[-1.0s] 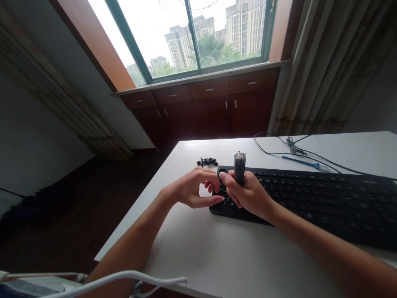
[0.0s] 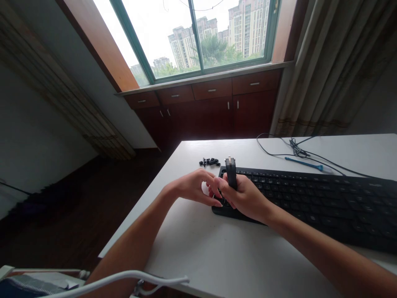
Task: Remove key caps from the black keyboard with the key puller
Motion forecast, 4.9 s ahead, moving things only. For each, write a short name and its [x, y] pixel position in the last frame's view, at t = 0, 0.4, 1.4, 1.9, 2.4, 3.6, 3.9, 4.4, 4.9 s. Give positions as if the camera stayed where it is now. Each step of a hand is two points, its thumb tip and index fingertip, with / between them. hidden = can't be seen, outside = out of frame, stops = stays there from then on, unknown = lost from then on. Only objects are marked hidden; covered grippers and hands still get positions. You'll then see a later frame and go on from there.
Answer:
dark key puller with wire loop: [232, 180] [229, 181] [231, 181] [244, 170] [251, 169] [242, 171] [242, 172] [242, 180] [237, 195]
black key cap: hidden hidden hidden [219, 188] [199, 148] hidden hidden hidden hidden
left hand: [219, 207]/[220, 200] [226, 213]/[231, 188] [228, 201]/[232, 177] [219, 200]/[221, 188] [202, 152]/[200, 146] [224, 191]/[221, 185] [234, 211]/[233, 198] [234, 211]/[236, 197] [236, 218]/[243, 186]
right hand: [215, 181]/[222, 197] [213, 180]/[220, 194] [217, 177]/[229, 190] [228, 165]/[234, 184] [231, 163]/[239, 182] [223, 175]/[238, 191] [226, 177]/[240, 191] [226, 180]/[237, 195] [227, 191]/[234, 202]

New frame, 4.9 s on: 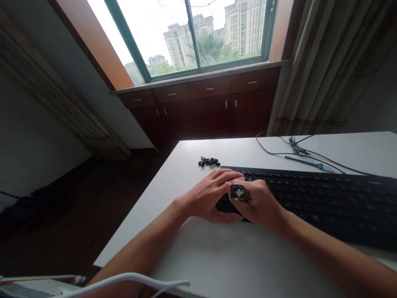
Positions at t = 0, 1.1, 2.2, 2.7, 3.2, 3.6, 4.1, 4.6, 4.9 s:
dark key puller with wire loop: [240, 195] [245, 173] [240, 177] [246, 179] [246, 182] [245, 182] [244, 182] [240, 180] [242, 174]
left hand: [240, 219]/[246, 186] [242, 217]/[246, 193] [234, 211]/[240, 203] [236, 211]/[243, 198] [236, 209]/[243, 197] [236, 209]/[241, 200] stops
right hand: [230, 192]/[237, 203] [230, 175]/[241, 190] [232, 188]/[240, 204] [229, 186]/[239, 198] [230, 185]/[239, 196] [231, 188]/[239, 201] [230, 189]/[244, 206] [229, 186]/[238, 197] [232, 183]/[237, 196]

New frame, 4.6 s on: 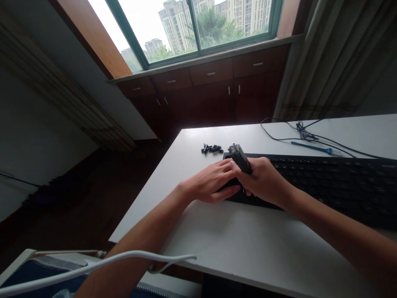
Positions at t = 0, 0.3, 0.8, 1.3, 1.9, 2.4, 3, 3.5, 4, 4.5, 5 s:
dark key puller with wire loop: [243, 165] [245, 158] [251, 161] [258, 155] [250, 158] [251, 162] [253, 157] [249, 157] [245, 160] [250, 159] [245, 164]
left hand: [240, 191]/[242, 185] [240, 191]/[243, 186] [240, 192]/[247, 183] [232, 183]/[244, 168] [240, 194]/[245, 174] [241, 195]/[244, 181] [238, 194]/[245, 179] [237, 193]/[244, 180] [239, 203]/[247, 173] [241, 202]/[248, 175] [240, 200]/[245, 177]
right hand: [232, 170]/[241, 181] [235, 167]/[240, 180] [237, 166]/[242, 181] [237, 164]/[251, 179] [233, 163]/[244, 178] [233, 165]/[242, 180] [236, 163]/[247, 178] [233, 164]/[245, 179] [232, 166]/[242, 179] [233, 163]/[240, 177] [230, 169]/[243, 184]

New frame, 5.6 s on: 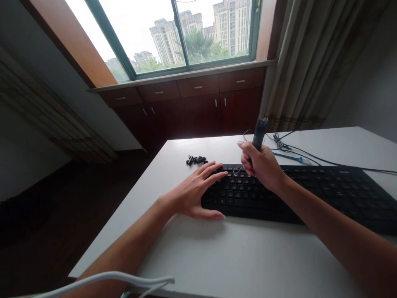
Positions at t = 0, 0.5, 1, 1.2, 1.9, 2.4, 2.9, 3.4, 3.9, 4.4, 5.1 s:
dark key puller with wire loop: [257, 143] [294, 128] [294, 147] [267, 163] [250, 176] [252, 176] [258, 174] [255, 176] [252, 176] [237, 172] [227, 170]
left hand: [221, 220]/[229, 173] [222, 219]/[229, 172] [225, 212]/[229, 171] [225, 204]/[230, 170] [222, 203]/[228, 171] [216, 199]/[221, 167] [212, 185]/[217, 169] [218, 194]/[224, 182] [223, 205]/[227, 190] [227, 205]/[229, 196] [225, 203]/[230, 198]
right hand: [237, 143]/[248, 159] [268, 128]/[284, 144] [267, 145]/[277, 162] [250, 164]/[256, 180] [240, 177]/[241, 194] [240, 176]/[246, 192] [242, 175]/[246, 193] [240, 178]/[241, 196] [237, 179]/[244, 200] [227, 176]/[239, 191] [216, 176]/[230, 191]

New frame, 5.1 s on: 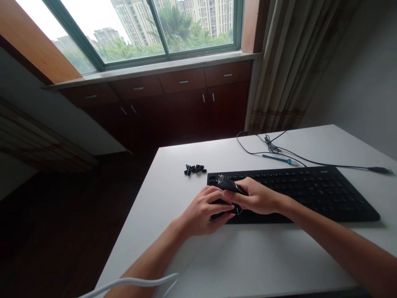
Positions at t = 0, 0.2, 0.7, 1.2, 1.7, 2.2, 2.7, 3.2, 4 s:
dark key puller with wire loop: [233, 187] [234, 190] [232, 191] [235, 183] [231, 183] [242, 190] [249, 192] [252, 197] [259, 204]
left hand: [232, 214]/[237, 210] [233, 215]/[235, 211] [231, 214]/[236, 209] [233, 215]/[237, 210] [233, 215]/[237, 209] [233, 215]/[235, 211] [229, 216]/[234, 213] [245, 220]/[244, 191] [243, 216]/[246, 195]
right hand: [226, 196]/[237, 205] [228, 203]/[240, 208] [222, 200]/[232, 209] [225, 187]/[241, 204] [222, 194]/[237, 205] [228, 195]/[237, 204] [233, 196]/[241, 211] [234, 199]/[242, 218] [239, 200]/[245, 218]

